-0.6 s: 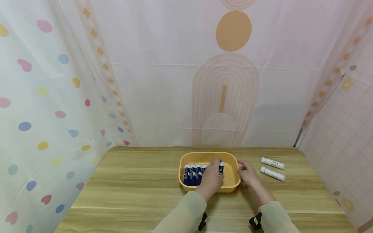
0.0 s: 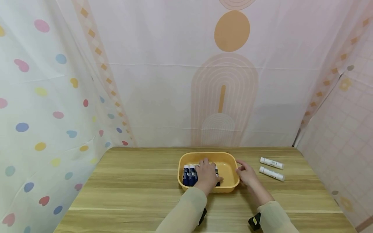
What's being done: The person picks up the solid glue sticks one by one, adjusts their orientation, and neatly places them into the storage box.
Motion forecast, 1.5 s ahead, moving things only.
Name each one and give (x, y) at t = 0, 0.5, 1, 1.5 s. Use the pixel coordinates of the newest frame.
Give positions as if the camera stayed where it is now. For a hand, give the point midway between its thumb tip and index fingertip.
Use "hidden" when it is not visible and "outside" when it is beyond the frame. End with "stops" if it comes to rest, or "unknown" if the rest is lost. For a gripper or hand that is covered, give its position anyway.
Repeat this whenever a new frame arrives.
left hand: (210, 172) (202, 161) (171, 160) (172, 166)

